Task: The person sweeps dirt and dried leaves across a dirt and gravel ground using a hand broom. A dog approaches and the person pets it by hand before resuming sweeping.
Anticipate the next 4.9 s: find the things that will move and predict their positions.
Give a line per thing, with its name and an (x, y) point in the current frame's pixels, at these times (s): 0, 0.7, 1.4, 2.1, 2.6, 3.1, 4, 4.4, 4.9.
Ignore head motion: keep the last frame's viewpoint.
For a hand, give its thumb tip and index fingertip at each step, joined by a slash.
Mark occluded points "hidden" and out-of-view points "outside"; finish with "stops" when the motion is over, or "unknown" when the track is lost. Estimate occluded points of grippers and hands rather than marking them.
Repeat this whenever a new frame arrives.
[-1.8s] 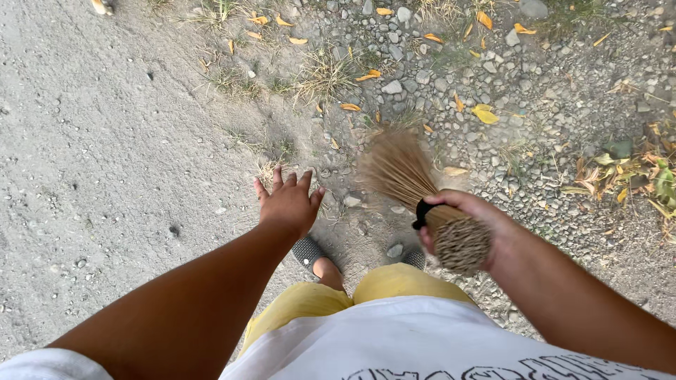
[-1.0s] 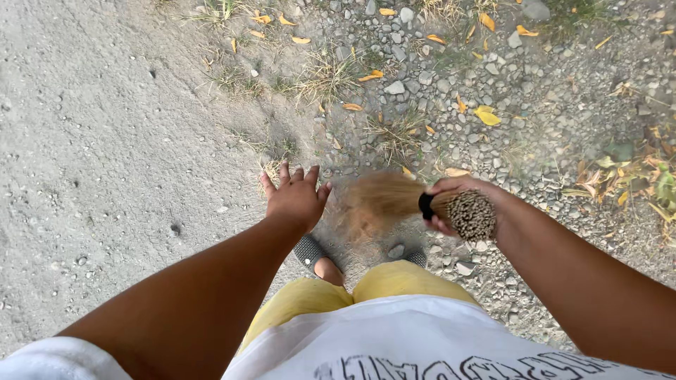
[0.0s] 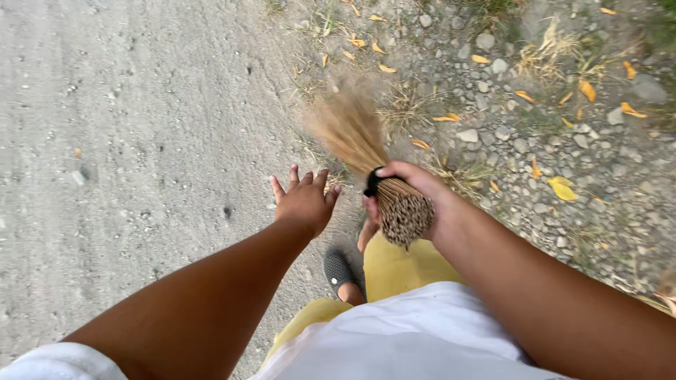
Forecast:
stick hand broom with black band: (372, 171) (512, 27) outside outside outside outside outside outside outside
left hand: (337, 187)/(322, 169) (345, 44)/(333, 28) outside outside outside outside outside outside outside
right hand: (381, 174)/(371, 190) (500, 20)/(490, 29) outside outside outside outside outside outside outside

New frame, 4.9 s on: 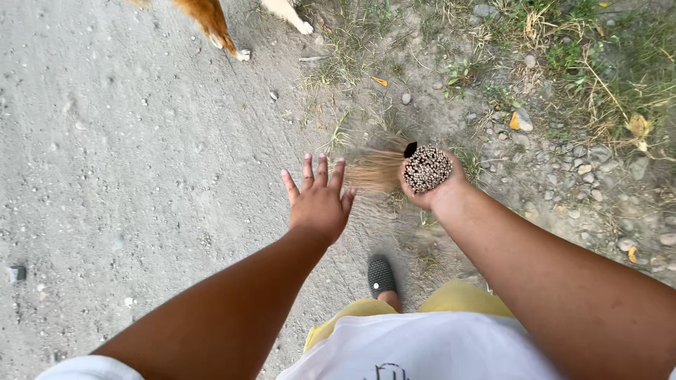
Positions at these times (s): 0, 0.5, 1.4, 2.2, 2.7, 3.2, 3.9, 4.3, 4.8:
stick hand broom with black band: (401, 169) (446, 135) (319, 29) outside (356, 20) outside (459, 6) (568, 25) outside
left hand: (353, 190)/(340, 160) (367, 144)/(357, 117) (270, 19)/(258, 12) outside outside outside outside outside outside
right hand: (429, 149)/(412, 149) (483, 126)/(474, 129) (330, 13)/(324, 22) outside (370, 14)/(365, 37) outside/(351, 20) (459, 7)/(447, 26) (575, 13)/(558, 19) outside

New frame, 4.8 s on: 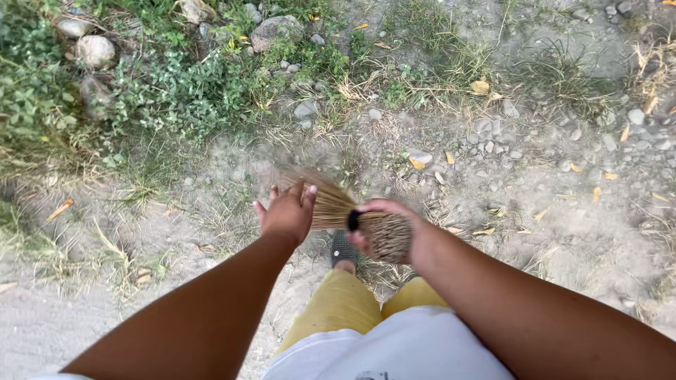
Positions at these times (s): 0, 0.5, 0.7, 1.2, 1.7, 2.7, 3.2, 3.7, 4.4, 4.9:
stick hand broom with black band: (349, 214) (462, 224) (464, 245) (496, 286) (561, 212) outside outside (509, 164) outside (545, 205)
left hand: (312, 188)/(298, 178) (375, 170)/(374, 151) (388, 173)/(390, 155) (421, 191)/(423, 173) (461, 182)/(457, 170) outside outside (517, 124)/(488, 126) (512, 192)/(491, 167) (535, 164)/(508, 152)
right hand: (364, 207)/(359, 219) (464, 245)/(459, 251) (500, 241)/(481, 246) (526, 290)/(503, 287) (548, 258)/(541, 245) outside outside (581, 249)/(558, 235) outside (549, 191)/(546, 201)

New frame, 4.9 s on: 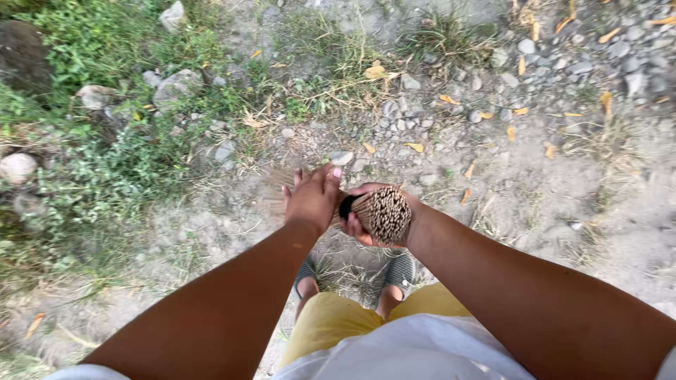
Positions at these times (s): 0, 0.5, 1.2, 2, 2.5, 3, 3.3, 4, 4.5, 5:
stick hand broom with black band: (354, 209) (544, 167) (456, 144) (400, 141) (492, 96) (392, 52) (589, 4) outside outside (555, 3)
left hand: (338, 173)/(328, 164) (388, 183)/(376, 172) (381, 151)/(373, 141) (321, 134)/(317, 128) (346, 93)/(341, 87) (377, 29)/(368, 31) (449, 11)/(438, 13) outside outside outside
right hand: (356, 193)/(350, 206) (553, 176)/(546, 186) (453, 175)/(453, 176) (403, 147)/(402, 162) (486, 97)/(484, 115) (408, 42)/(395, 55) outside/(607, 2) outside outside (577, 1)/(558, 1)

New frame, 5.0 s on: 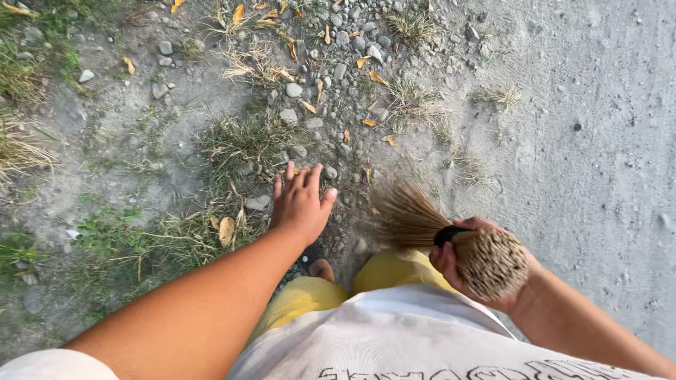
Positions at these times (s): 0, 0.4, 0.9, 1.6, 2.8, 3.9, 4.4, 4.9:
stick hand broom with black band: (446, 234) (415, 146) (433, 173) (486, 68) (518, 1) (478, 71) (431, 101) (434, 10)
left hand: (333, 190)/(315, 164) (306, 188)/(293, 165) (313, 153)/(298, 129) (420, 70)/(403, 50) (453, 44)/(436, 33) (412, 101)/(391, 95) (379, 103)/(355, 106) (378, 100)/(355, 100)
right hand: (458, 220)/(449, 235) (440, 137)/(420, 147) (434, 150)/(425, 155) (482, 48)/(472, 56) (565, 6)/(539, 33) (481, 61)/(484, 80) (437, 82)/(433, 107) (449, 16)/(442, 29)

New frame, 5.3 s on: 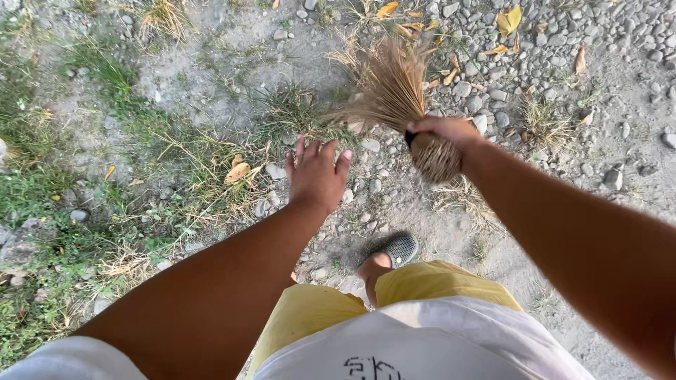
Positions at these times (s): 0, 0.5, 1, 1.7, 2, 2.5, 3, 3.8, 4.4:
stick hand broom with black band: (407, 114) (425, 180) (541, 183) (422, 73) (480, 18) outside (583, 28) outside outside
left hand: (348, 154)/(335, 143) (384, 174)/(371, 154) (427, 168)/(415, 148) (375, 75)/(361, 64) (409, 17)/(400, 0) outside outside outside outside
right hand: (411, 130)/(425, 123) (447, 167)/(434, 182) (569, 166)/(548, 187) (447, 57)/(428, 78) (492, 32)/(486, 51) (537, 1)/(529, 18) (576, 16)/(560, 35) outside outside

